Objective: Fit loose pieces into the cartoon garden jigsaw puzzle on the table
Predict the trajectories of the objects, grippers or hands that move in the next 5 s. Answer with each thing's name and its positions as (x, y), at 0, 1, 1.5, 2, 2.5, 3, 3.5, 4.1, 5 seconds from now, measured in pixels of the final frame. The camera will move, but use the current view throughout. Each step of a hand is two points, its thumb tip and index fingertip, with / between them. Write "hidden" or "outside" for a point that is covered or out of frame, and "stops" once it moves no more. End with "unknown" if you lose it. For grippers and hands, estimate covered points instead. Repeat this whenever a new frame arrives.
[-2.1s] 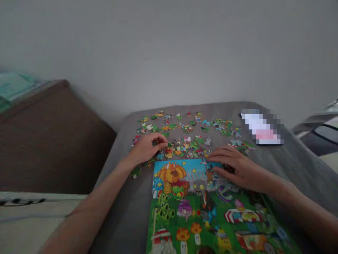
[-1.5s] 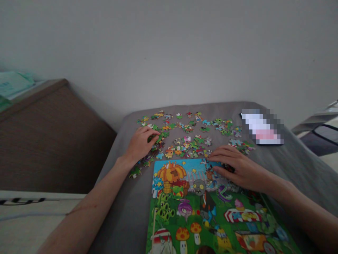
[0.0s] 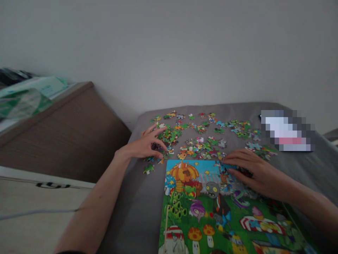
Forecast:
left hand: (163, 158)/(165, 151) (168, 156)/(168, 129) (172, 144)/(177, 140) (167, 138)/(170, 129) (168, 145)/(168, 140) (165, 140)/(162, 145) (171, 142)/(176, 136) (170, 141)/(170, 131) (170, 133)/(172, 128)

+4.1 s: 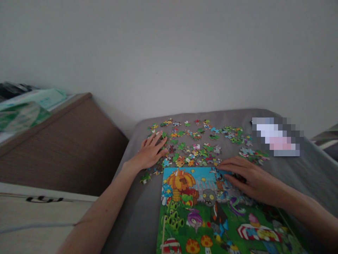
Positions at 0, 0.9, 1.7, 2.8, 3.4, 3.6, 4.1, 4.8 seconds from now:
dark puzzle piece with red and white detail: hidden hidden (192, 177) (216, 213) (215, 206) (217, 209) stops
left hand: (167, 149)/(167, 139) (167, 141)/(169, 136) (195, 178)/(194, 178) (213, 215)/(224, 231) (214, 211)/(219, 194) (214, 205)/(222, 204) (220, 229)/(228, 230) (212, 221)/(217, 179)

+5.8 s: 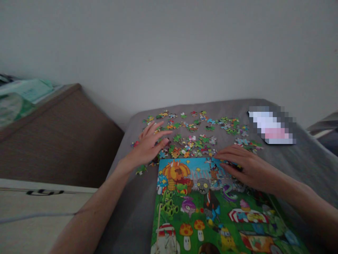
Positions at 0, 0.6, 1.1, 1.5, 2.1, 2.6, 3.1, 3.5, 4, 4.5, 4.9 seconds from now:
left hand: (167, 138)/(170, 133) (147, 133)/(152, 131) (152, 161)/(155, 152) (160, 148)/(158, 144) (167, 144)/(166, 132) (178, 153)/(181, 143) (154, 138)/(149, 125) (149, 133)/(150, 129) (149, 133)/(148, 126) (151, 132)/(152, 126) (155, 136)/(153, 129)

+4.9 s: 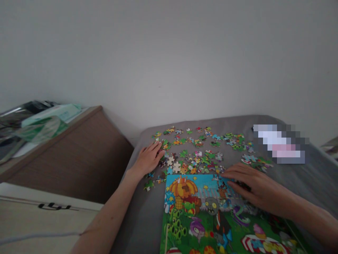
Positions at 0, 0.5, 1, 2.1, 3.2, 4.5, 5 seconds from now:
left hand: (163, 151)/(162, 144) (162, 149)/(161, 144) (168, 154)/(170, 151) (168, 150)/(170, 146) outside/(227, 237) (219, 219)/(225, 215) (227, 240)/(218, 211)

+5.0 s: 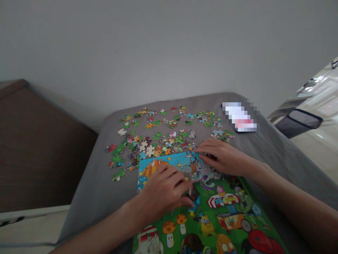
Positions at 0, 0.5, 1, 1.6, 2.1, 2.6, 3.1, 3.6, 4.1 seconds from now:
left hand: (196, 208)/(189, 186) (181, 223)/(182, 196) (183, 211)/(179, 198) (174, 203)/(171, 185) (172, 195)/(168, 186) (173, 192)/(168, 188) (173, 189)/(167, 189) (172, 189)/(167, 189) (173, 190)/(165, 191)
right hand: (200, 156)/(192, 154) (201, 156)/(193, 154) (201, 155)/(193, 154) (192, 201)/(187, 193) (190, 205)/(187, 190) (190, 210)/(187, 205) (191, 208)/(183, 204) (191, 202)/(182, 194) (190, 193)/(185, 190)

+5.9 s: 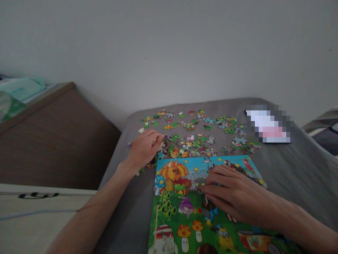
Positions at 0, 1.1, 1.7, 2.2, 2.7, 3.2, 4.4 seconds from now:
left hand: (164, 137)/(163, 141) (156, 137)/(157, 143) (155, 134)/(159, 135) (158, 139)/(161, 138) (160, 106)/(161, 102) (183, 127)/(180, 123) (166, 117)/(171, 113)
right hand: (208, 194)/(201, 196) (208, 191)/(204, 193) (212, 187)/(206, 188) (216, 175)/(210, 177) (226, 152)/(219, 154) (227, 152)/(218, 153) (238, 138)/(229, 130)

